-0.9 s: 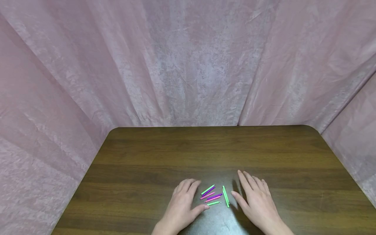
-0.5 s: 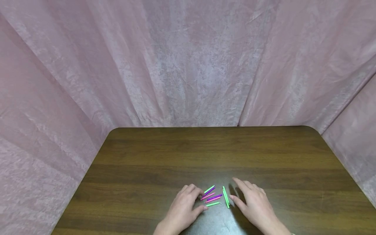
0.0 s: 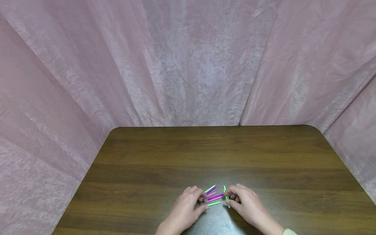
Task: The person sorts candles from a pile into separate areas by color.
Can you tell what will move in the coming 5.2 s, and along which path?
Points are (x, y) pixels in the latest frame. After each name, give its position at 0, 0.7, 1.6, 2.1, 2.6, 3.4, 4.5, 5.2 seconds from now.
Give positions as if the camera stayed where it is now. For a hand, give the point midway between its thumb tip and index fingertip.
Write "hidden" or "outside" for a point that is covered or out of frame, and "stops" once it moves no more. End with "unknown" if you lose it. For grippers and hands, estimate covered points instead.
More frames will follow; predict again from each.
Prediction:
small green candle: (214, 204) (214, 204) (213, 203) (213, 203) (214, 199) (217, 196) (223, 191) (233, 186)
left hand: (206, 203) (205, 203) (204, 204) (205, 203) (205, 203) (206, 203) (211, 203) (217, 202)
right hand: (223, 198) (217, 200) (217, 203) (218, 203) (219, 199) (223, 196) (229, 191) (238, 186)

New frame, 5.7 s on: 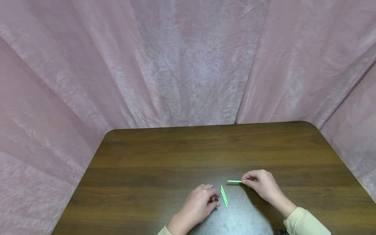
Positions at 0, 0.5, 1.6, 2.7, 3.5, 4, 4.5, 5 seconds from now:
left hand: (217, 200) (218, 194) (220, 186) (220, 187) (217, 186) (215, 189) stops
right hand: (240, 181) (242, 178) (242, 180) (243, 179) (242, 183) (240, 188) (239, 190) (238, 191)

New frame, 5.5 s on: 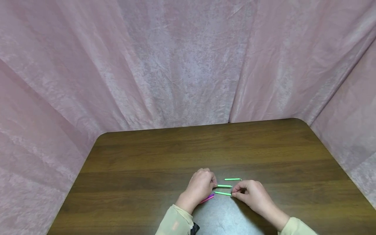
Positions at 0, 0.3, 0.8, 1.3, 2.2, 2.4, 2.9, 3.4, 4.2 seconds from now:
small green candle: (224, 186) (226, 184) (229, 182) stops
left hand: (213, 185) (216, 184) (218, 182) stops

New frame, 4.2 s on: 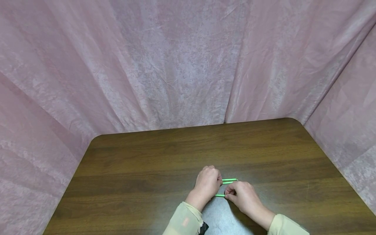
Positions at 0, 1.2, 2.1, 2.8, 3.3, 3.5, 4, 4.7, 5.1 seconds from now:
small green candle: (221, 195) (225, 191) (228, 188) (229, 184) (229, 179) stops
left hand: (217, 183) (217, 183) (208, 187) (203, 190) (198, 190) (197, 191) (194, 192) stops
right hand: (224, 196) (230, 191) (232, 186) (235, 182) (235, 178) (235, 177) stops

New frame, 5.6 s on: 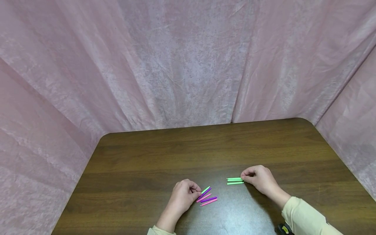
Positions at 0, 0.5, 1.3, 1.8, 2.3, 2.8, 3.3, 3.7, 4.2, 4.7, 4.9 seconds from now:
small green candle: (205, 190) (205, 190) (205, 190) (204, 191) (205, 191) (204, 189) (210, 186) (216, 186) (223, 186) (229, 186) (231, 186)
left hand: (198, 193) (198, 194) (197, 195) (196, 196) (196, 197) (196, 194) (201, 189) (208, 188) (214, 186) (220, 186) (222, 187)
right hand: (239, 178) (239, 178) (240, 177) (240, 177) (240, 176) (240, 177) (240, 179) (241, 182) (238, 190) (237, 194) (236, 197)

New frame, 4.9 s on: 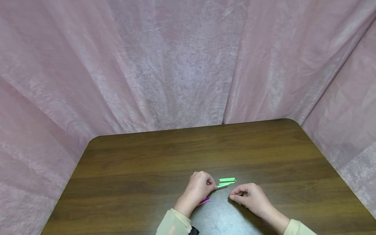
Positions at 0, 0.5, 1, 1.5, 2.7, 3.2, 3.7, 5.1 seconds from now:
left hand: (214, 187) (217, 187) (219, 186) (219, 186) (219, 185) (216, 183) (218, 185) (201, 193)
right hand: (228, 196) (226, 200) (225, 202) (225, 202) (225, 201) (226, 201) (225, 199) (215, 195)

